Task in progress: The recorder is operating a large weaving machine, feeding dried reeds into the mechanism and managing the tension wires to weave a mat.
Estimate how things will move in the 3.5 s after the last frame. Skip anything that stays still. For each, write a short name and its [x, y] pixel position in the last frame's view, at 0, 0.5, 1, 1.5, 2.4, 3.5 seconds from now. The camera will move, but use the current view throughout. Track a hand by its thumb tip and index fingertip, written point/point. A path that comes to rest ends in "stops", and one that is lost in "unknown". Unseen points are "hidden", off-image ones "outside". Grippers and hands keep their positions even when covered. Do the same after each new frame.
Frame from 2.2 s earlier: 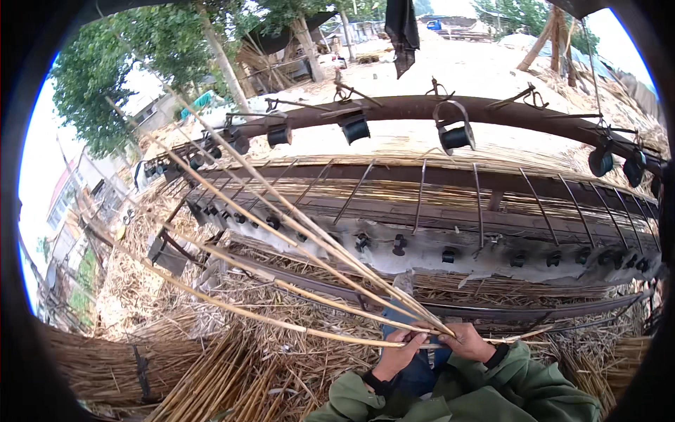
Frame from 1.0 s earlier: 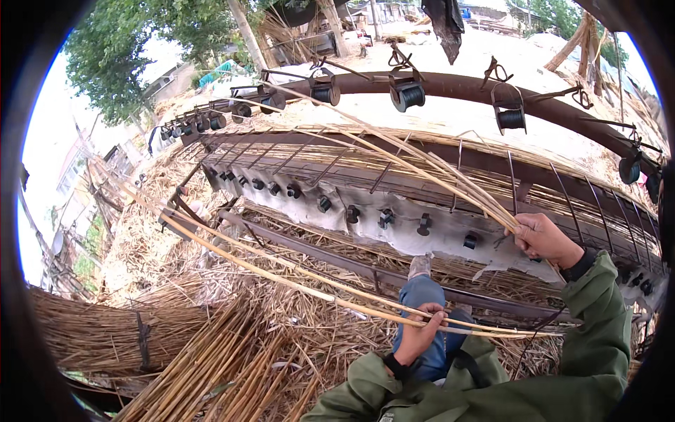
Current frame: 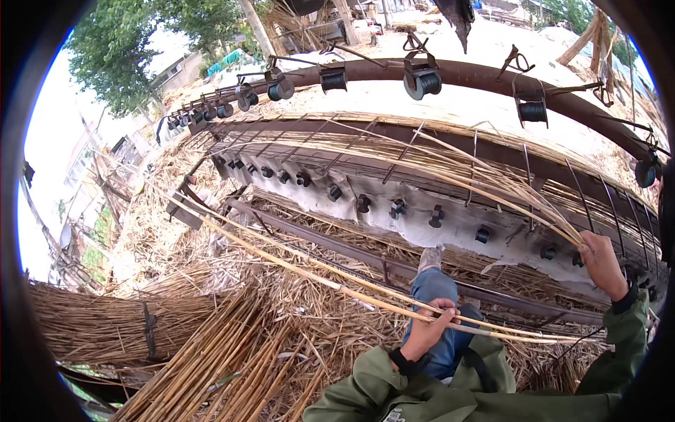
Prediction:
bunch of dried reeds: [448, 169] [577, 184] [588, 203] [615, 214] [558, 177] [465, 166]
thin dried reed stalk: [337, 272] [450, 317] [477, 324] [496, 336] [460, 325] [340, 265]
thick dried reed stalk: [327, 283] [448, 325] [473, 330] [490, 341] [458, 335] [330, 282]
left hand: [452, 310]/[454, 306] [429, 308]/[431, 303] [431, 303]/[429, 298] [428, 309]/[428, 300] [421, 315]/[422, 304] [457, 313]/[458, 308]
right hand: [581, 245]/[582, 248] [580, 187]/[579, 183] [585, 204]/[585, 204] [616, 226]/[617, 218] [557, 191]/[561, 186] [529, 204]/[531, 201]

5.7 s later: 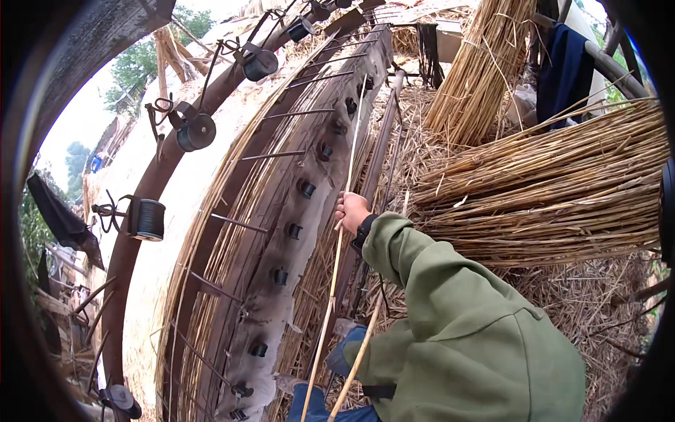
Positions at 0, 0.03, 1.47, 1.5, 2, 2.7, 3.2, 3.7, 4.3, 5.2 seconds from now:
thin dried reed stalk: [332, 295] [337, 291] [346, 312] [345, 312] [317, 300] [268, 319] outside [161, 406] [162, 401] [163, 400]
thick dried reed stalk: [350, 380] [352, 378] [360, 375] [358, 375] [348, 380] [299, 406] outside outside outside outside
right hand: [343, 194]/[339, 193] [344, 191]/[339, 191] [356, 255]/[348, 257] [356, 257]/[349, 259] [334, 201]/[326, 207] [278, 355]/[260, 351] [184, 309]/[180, 305] [180, 285]/[176, 280] [181, 282]/[177, 277] [257, 385]/[242, 383]

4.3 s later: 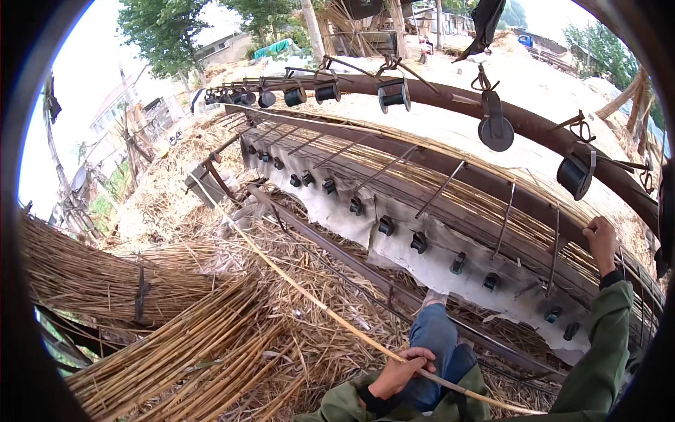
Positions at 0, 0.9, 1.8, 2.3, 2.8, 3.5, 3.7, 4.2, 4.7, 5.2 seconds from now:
thin dried reed stalk: [464, 164] [515, 191] hidden hidden hidden hidden hidden hidden hidden hidden
thick dried reed stalk: [343, 322] [347, 330] [482, 390] [487, 385] [551, 383] [593, 304] [503, 235] [463, 180] [459, 162] [460, 159]
left hand: [424, 358]/[431, 357] [414, 355]/[419, 354] [422, 362]/[425, 348] [433, 341]/[437, 326] [384, 308]/[388, 292] [519, 298]/[521, 283] [509, 333]/[512, 326] [462, 341]/[468, 339] stops
right hand: [589, 232]/[593, 229] [542, 325]/[548, 311] [462, 392]/[473, 388] [466, 385]/[477, 379] [581, 393]/[589, 388] [596, 313]/[604, 310] [616, 291]/[620, 287] [591, 245]/[595, 244] [595, 242]/[599, 241] [594, 237]/[597, 238]

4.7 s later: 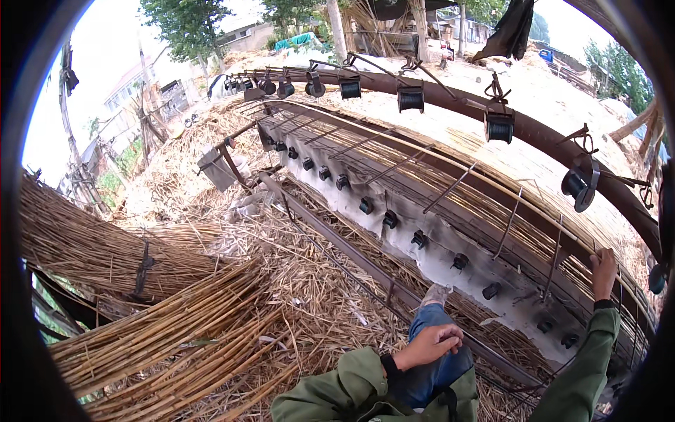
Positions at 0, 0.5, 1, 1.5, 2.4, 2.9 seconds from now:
left hand: [456, 339]/[462, 337] [456, 339]/[462, 338] [454, 340]/[459, 338] [454, 341]/[459, 339] [453, 353]/[456, 346] [446, 364]/[450, 356]
right hand: [595, 258]/[599, 256] [595, 253]/[598, 254] [607, 266]/[610, 265] [591, 254]/[596, 243] [477, 407]/[478, 402] [469, 395]/[471, 391]

